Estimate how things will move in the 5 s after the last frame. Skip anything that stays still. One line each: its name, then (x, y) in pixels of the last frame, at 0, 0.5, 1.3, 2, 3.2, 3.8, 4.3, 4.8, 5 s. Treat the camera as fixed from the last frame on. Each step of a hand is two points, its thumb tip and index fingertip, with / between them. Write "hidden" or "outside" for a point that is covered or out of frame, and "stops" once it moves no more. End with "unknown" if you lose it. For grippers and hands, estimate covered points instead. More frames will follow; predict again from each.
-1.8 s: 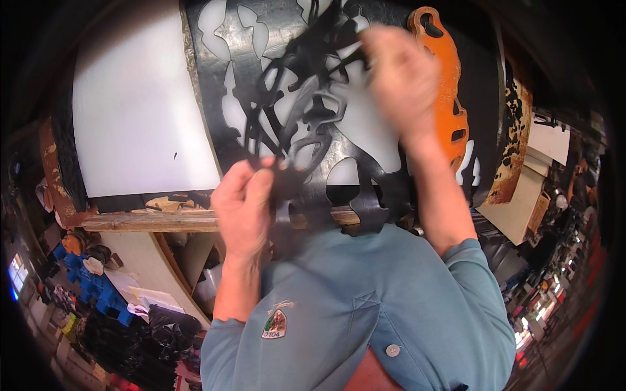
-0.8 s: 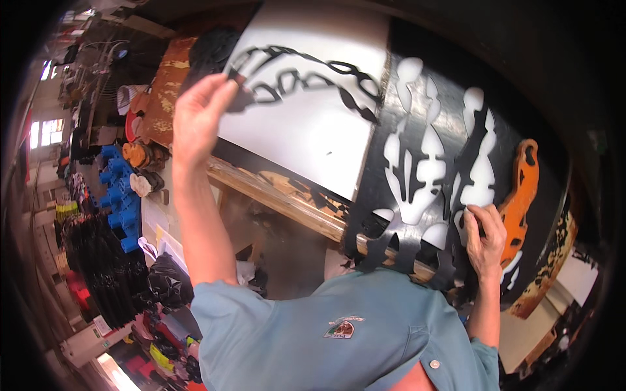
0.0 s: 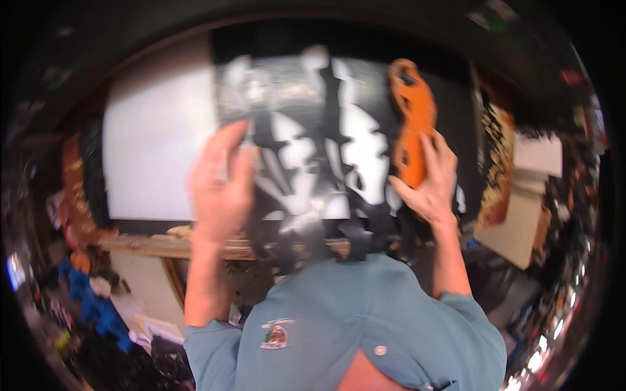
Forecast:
orange cutting die: (415, 122) (423, 135) (507, 167) (461, 150) (385, 102) (382, 117) stops
large black sheet with cutouts: (337, 147) (347, 153) (341, 145) (322, 157) (332, 150) stops
left hand: (244, 159)/(235, 133) (335, 129)/(332, 93) (291, 117)/(299, 95) (297, 116)/(303, 96) (338, 123)/(333, 95) (338, 120)/(332, 92) (318, 174)/(326, 156) (333, 219)/(337, 221) (337, 215)/(336, 221)
right hand: (396, 180)/(424, 135) (406, 183)/(427, 135) (521, 207)/(493, 152) (450, 173)/(473, 155) (376, 160)/(397, 114) (453, 134)/(454, 127) (473, 142)/(479, 134) (460, 149)/(462, 147) (497, 168)/(499, 164)

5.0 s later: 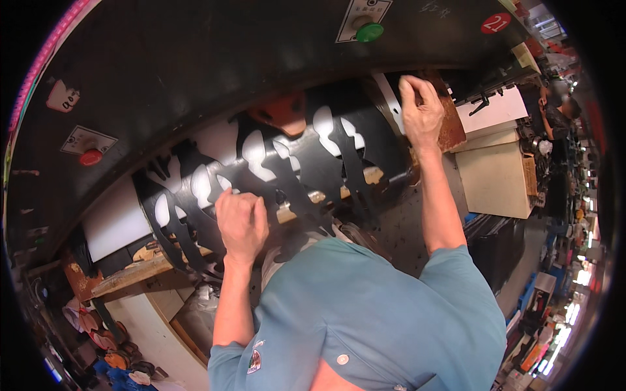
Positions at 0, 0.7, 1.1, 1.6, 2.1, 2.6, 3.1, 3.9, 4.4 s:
orange cutting die: (281, 112) (281, 112) (281, 112) (281, 112) (281, 112) (273, 87) (287, 75) (341, 75) (322, 75)
left hand: (258, 199)/(255, 202) (264, 189)/(253, 205) (265, 187)/(255, 202) (269, 199)/(262, 209) (265, 198)/(255, 208) (252, 109)/(245, 92) (269, 107)/(255, 93) (226, 129)/(235, 131) (236, 125)/(247, 123)
right hand: (400, 88)/(400, 84) (348, 159)/(350, 158) (349, 157)/(351, 154) (359, 147)/(358, 143) (326, 167)/(323, 154) (277, 136)/(287, 87) (301, 105)/(297, 72) (346, 117)/(355, 80) (269, 150)/(256, 109)

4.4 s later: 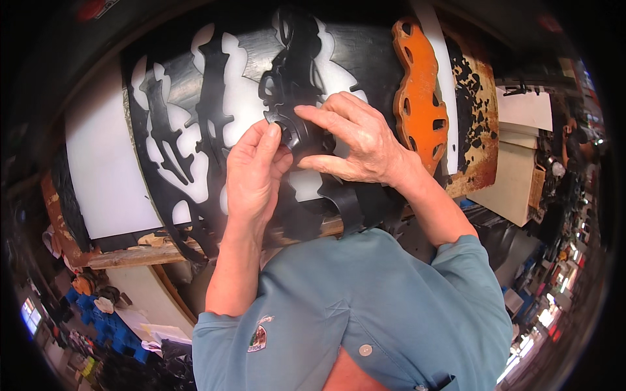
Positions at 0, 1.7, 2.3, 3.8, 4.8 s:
black openwork cut piece: (293, 88) (291, 95) (266, 99) (266, 100) (275, 100)
left hand: (270, 128)/(284, 120) (279, 147)/(282, 133) (211, 143)/(220, 132) (236, 143)/(243, 131) (283, 147)/(288, 149)
right hand: (308, 164)/(302, 110) (284, 139)/(284, 120) (436, 32)/(430, 34) (281, 126)/(291, 124) (284, 130)/(300, 133)

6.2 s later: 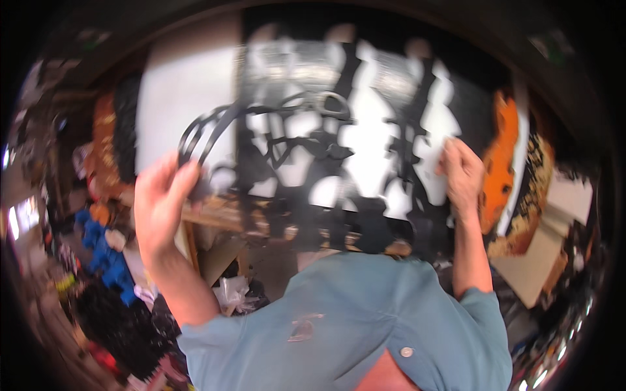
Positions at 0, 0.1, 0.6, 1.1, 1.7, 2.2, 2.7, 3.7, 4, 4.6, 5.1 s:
orange cutting die: (500, 161) (500, 161) (500, 161) (499, 148) (512, 170) (474, 125) (469, 117) (460, 153) stops
black openwork cut piece: (264, 137) (221, 111) (129, 121) hidden hidden hidden hidden hidden hidden hidden hidden
left hand: (193, 160)/(197, 169) (156, 120)/(161, 129) (118, 150)/(123, 155) (157, 110)/(159, 105) (439, 136)/(444, 103) (429, 127)/(438, 104) (438, 123)/(443, 101) (387, 222)/(384, 227) (382, 214)/(376, 220) (385, 208)/(384, 205) (385, 250)/(385, 251)
right hand: (443, 141)/(442, 163) (437, 144)/(439, 164) (438, 142)/(441, 163) (470, 185)/(509, 170) (494, 210)/(516, 178) (460, 184)/(487, 142) (456, 170)/(486, 128) (529, 205)/(529, 209) (481, 238)/(480, 239) (448, 223)/(450, 225) (444, 248)/(448, 248)

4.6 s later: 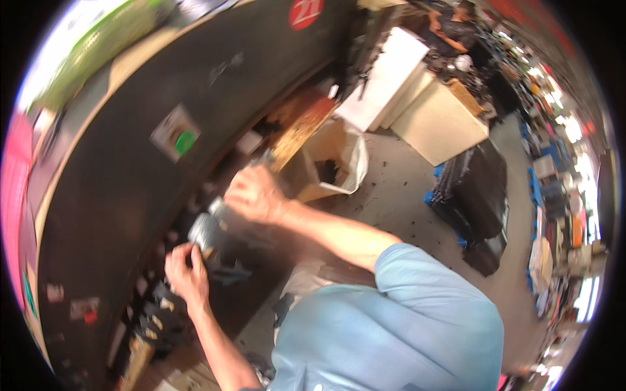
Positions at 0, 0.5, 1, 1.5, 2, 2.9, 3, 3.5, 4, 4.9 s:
orange cutting die: (212, 168) (212, 168) (219, 194) (205, 204) (209, 198) (252, 188) (241, 192) (245, 199) stops
black openwork cut piece: hidden hidden hidden hidden hidden (184, 249) (184, 247) (179, 244) (182, 273) (184, 301)
left hand: (194, 248)/(191, 247) (220, 266)/(218, 266) (248, 307)/(247, 303) (204, 243)/(186, 230) (237, 222)/(224, 209) (192, 278)/(195, 275) (195, 279)/(198, 273) (194, 276)/(199, 266) (176, 310)/(179, 301) (181, 334)/(176, 317)
right hand: (230, 202)/(232, 201) (250, 214)/(251, 211) (233, 241)/(209, 191) (229, 244)/(205, 203) (194, 212)/(197, 192) (261, 222)/(258, 182) (251, 227)/(242, 190) (193, 273)/(177, 260) (232, 112)/(234, 114) (185, 280)/(178, 276)

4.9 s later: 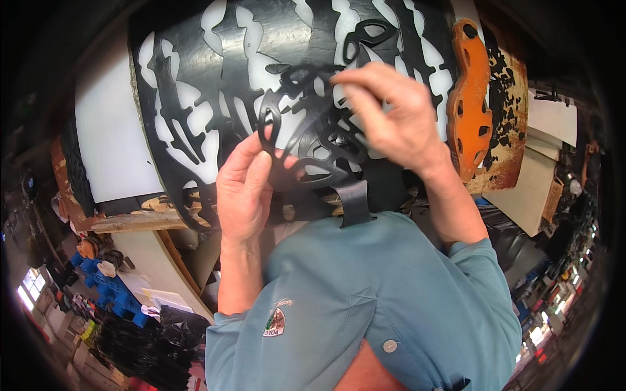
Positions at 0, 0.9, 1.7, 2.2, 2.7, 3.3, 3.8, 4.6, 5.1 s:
orange cutting die: (471, 100) (471, 100) (471, 100) (471, 100) (471, 100) (471, 100) (471, 100) (471, 86) (496, 116)
large black sheet with cutouts: (289, 103) (289, 103) (289, 103) (289, 103) (289, 103) (289, 103) (289, 103) (297, 83) (311, 111)
black openwork cut piece: (313, 117) (308, 106) (296, 130) (280, 112) (251, 134) (99, 101) (84, 150) hidden hidden
left hand: (260, 156)/(268, 124) (293, 174)/(289, 150) (246, 169)/(255, 154) (246, 172)/(254, 147) (199, 158)/(209, 151) (72, 137)/(75, 127) (81, 194)/(81, 191) outside (341, 64)/(312, 20)
right hand: (344, 93)/(338, 80) (287, 169)/(290, 129) (344, 112)/(344, 108) (253, 164)/(250, 145) (355, 68)/(355, 87) (370, 99)/(372, 100) (381, 96)/(383, 96) (445, 136)/(485, 105) (481, 158)/(497, 113)

